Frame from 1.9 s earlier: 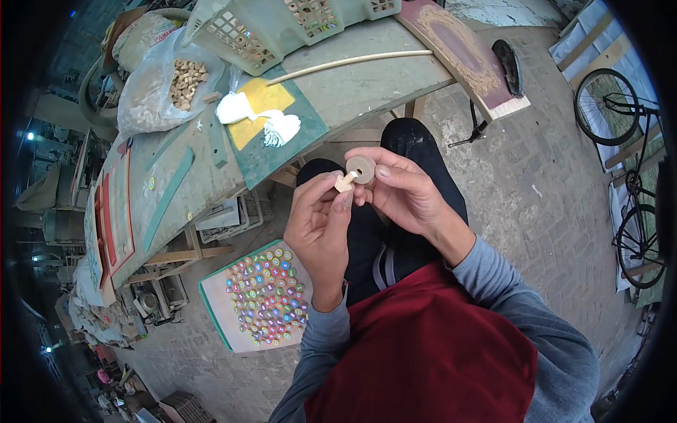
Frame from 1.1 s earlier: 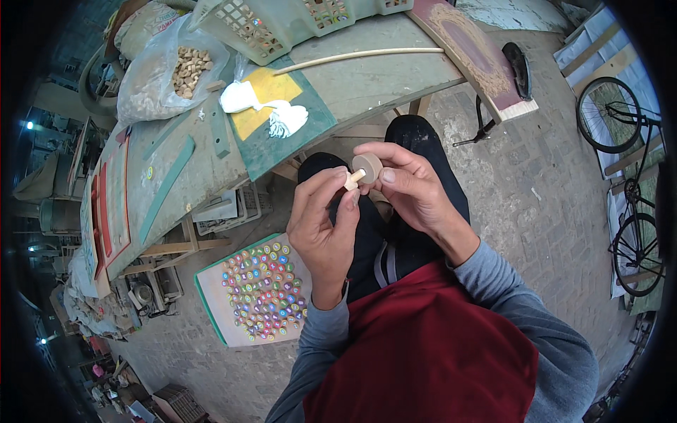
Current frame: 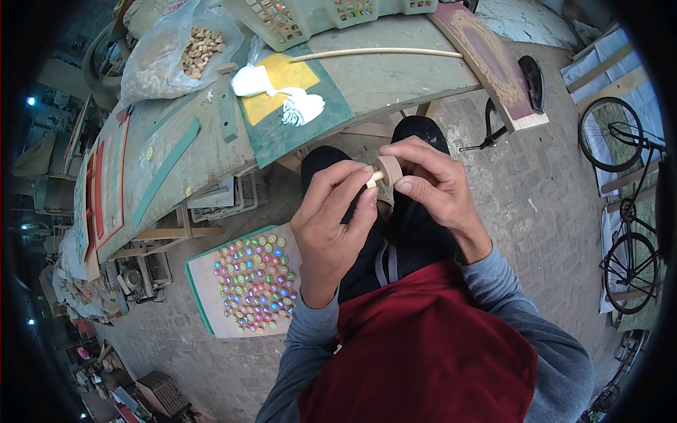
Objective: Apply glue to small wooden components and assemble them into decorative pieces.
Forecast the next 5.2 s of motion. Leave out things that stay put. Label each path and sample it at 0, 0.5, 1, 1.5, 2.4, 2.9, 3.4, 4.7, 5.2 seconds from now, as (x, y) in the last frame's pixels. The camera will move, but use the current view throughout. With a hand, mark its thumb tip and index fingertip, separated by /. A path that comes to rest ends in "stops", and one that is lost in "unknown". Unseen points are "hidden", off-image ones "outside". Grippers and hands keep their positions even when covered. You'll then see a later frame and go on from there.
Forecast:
wooden disc with blue sticker: (389, 170) (390, 168) (389, 147) (407, 70) (405, 83) (405, 88) hidden (388, 158) (370, 181)
small wooden peg knob: (373, 179) (374, 176) (374, 155) (404, 82) hidden hidden hidden (395, 165) (372, 196)
left hand: (368, 191)/(365, 169) (371, 186)/(368, 167) (372, 177)/(367, 150) (389, 121)/(374, 86) (431, 171)/(431, 157) (412, 162)/(414, 148) (409, 160)/(409, 147) (374, 147)/(392, 133) (349, 185)/(353, 151)
right hand: (398, 184)/(385, 149) (396, 183)/(387, 148) (399, 163)/(387, 130) (420, 85)/(405, 60) (323, 53)/(343, 45) (321, 44)/(341, 37) (322, 34)/(330, 17) (437, 88)/(422, 62) (380, 206)/(370, 171)

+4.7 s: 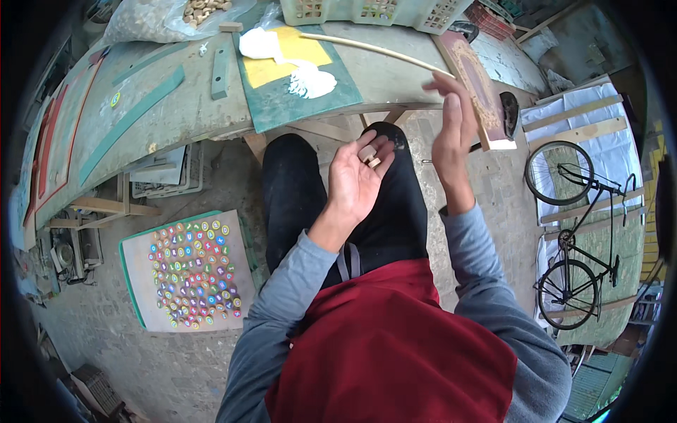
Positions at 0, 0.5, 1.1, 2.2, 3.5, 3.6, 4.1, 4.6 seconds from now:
wooden disc with blue sticker: (367, 153) (358, 169) (360, 186) (350, 179) (345, 184) (345, 185) (344, 181) (327, 173)
small wooden peg knob: (373, 162) (358, 185) (360, 200) (348, 194) (346, 198) (346, 199) (345, 195) (335, 186)
left hand: (358, 140)/(375, 131) (340, 169)/(343, 138) (349, 173)/(347, 144) (337, 173)/(342, 142) (334, 175)/(324, 143) (335, 180)/(330, 144) (337, 181)/(331, 147) (323, 177)/(326, 154)
right hand: (443, 99)/(432, 74) (363, 196)/(362, 159) (353, 212)/(352, 175) (340, 208)/(345, 161) (335, 212)/(338, 173) (334, 212)/(339, 173) (335, 205)/(340, 171) (335, 203)/(330, 158)

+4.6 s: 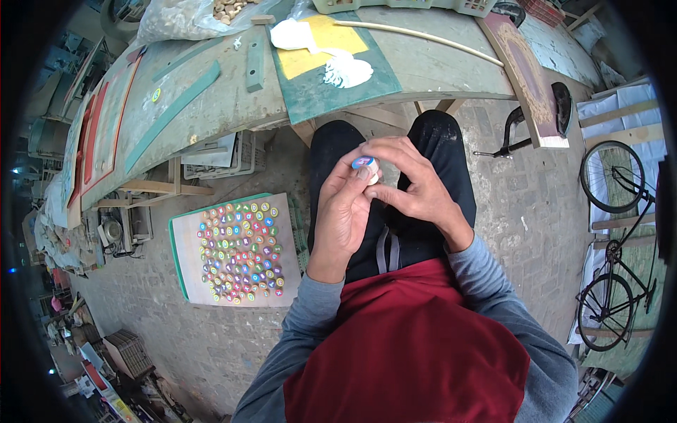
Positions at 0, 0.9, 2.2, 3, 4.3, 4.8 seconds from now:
wooden disc with blue sticker: (364, 164) (334, 172) (233, 259) (220, 281) hidden hidden
left hand: (359, 169)/(364, 144) (336, 185)/(327, 160) (238, 257)/(235, 257) (221, 281)/(218, 284) (233, 300)/(228, 300) (260, 240)/(265, 245)
right hand: (373, 195)/(366, 149) (444, 137)/(438, 124) (448, 121)/(446, 117) (447, 121)/(446, 116) (440, 124)/(439, 120) (422, 135)/(428, 151)

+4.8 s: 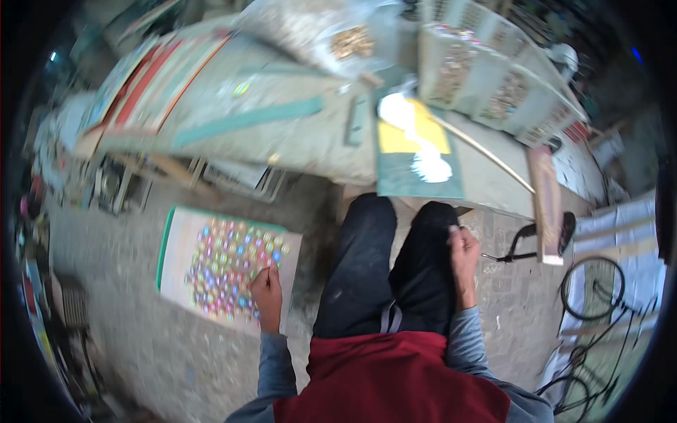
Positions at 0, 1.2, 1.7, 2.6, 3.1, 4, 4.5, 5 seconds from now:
left hand: (273, 268)/(275, 274) (320, 121)/(311, 105) (321, 119)/(315, 106) (330, 122)/(325, 111) (339, 116)/(335, 106) (325, 115)/(320, 106) (338, 95)/(337, 91) (347, 51)/(348, 51)
right hand: (453, 229)/(452, 244) (497, 90)/(487, 84) (487, 62)/(486, 66) (501, 89)/(492, 84) (509, 56)/(510, 56) (561, 214)/(562, 209) (555, 218)/(557, 208) (553, 218)/(552, 211)

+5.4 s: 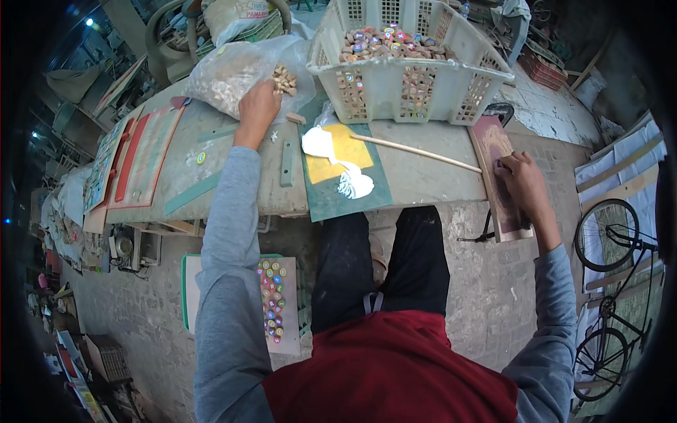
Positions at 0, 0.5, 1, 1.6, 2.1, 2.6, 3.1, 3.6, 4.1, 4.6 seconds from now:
wooden disc with purple sticker: (499, 166) (500, 158) (492, 154) (497, 162) (497, 157) (497, 161) (497, 163) (504, 189) (506, 202) (418, 216)
small wooden peg knob: hidden (301, 149) (304, 162) (296, 162) (323, 170) (335, 181) (343, 178) (305, 182) (324, 209) (378, 224)
left hand: (277, 93)/(272, 89) (301, 156)/(299, 145) (301, 170)/(299, 158) (291, 169)/(289, 157) (317, 177)/(317, 163) (332, 186)/(331, 175) (337, 187)/(336, 175) (301, 190)/(299, 173) (314, 219)/(318, 202) (368, 233)/(369, 213)
right hand: (503, 169)/(503, 165) (503, 160)/(505, 157) (494, 159)/(496, 155) (502, 169)/(500, 162) (503, 160)/(500, 154) (501, 167)/(498, 157) (500, 169)/(499, 158) (505, 192)/(504, 185) (510, 206)/(508, 193) (433, 222)/(412, 197)

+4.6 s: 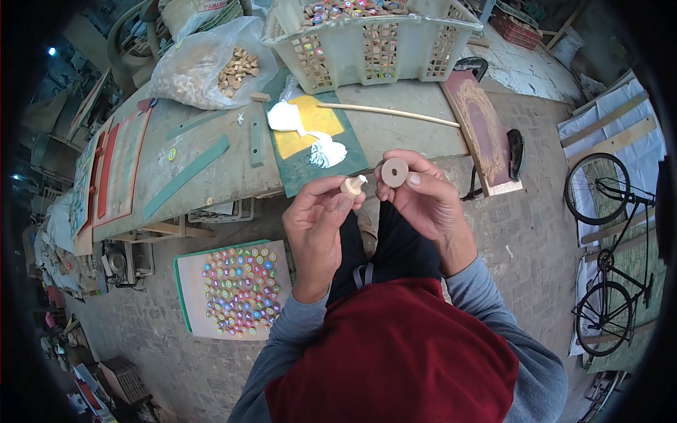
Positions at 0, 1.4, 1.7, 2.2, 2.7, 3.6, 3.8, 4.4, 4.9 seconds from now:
wooden disc with purple sticker: (395, 172) (381, 188) (383, 189) (382, 191) (376, 193) (325, 227) (296, 251) hidden hidden
small wooden peg knob: (352, 186) (366, 192) (368, 195) (367, 197) (365, 199) (319, 219) (292, 246) hidden hidden
left hand: (342, 196)/(341, 176) (360, 203)/(357, 183) (364, 206)/(359, 185) (357, 207)/(357, 187) (363, 208)/(358, 190) (326, 241)/(301, 212) (303, 258)/(279, 239) (231, 309)/(231, 309) (227, 294)/(224, 295)
right hand: (411, 176)/(386, 154) (393, 193)/(375, 169) (394, 198)/(377, 172) (388, 205)/(379, 173) (382, 206)/(373, 178) (336, 221)/(319, 220) (342, 223)/(334, 223) (423, 173)/(420, 180) (416, 171)/(412, 175)

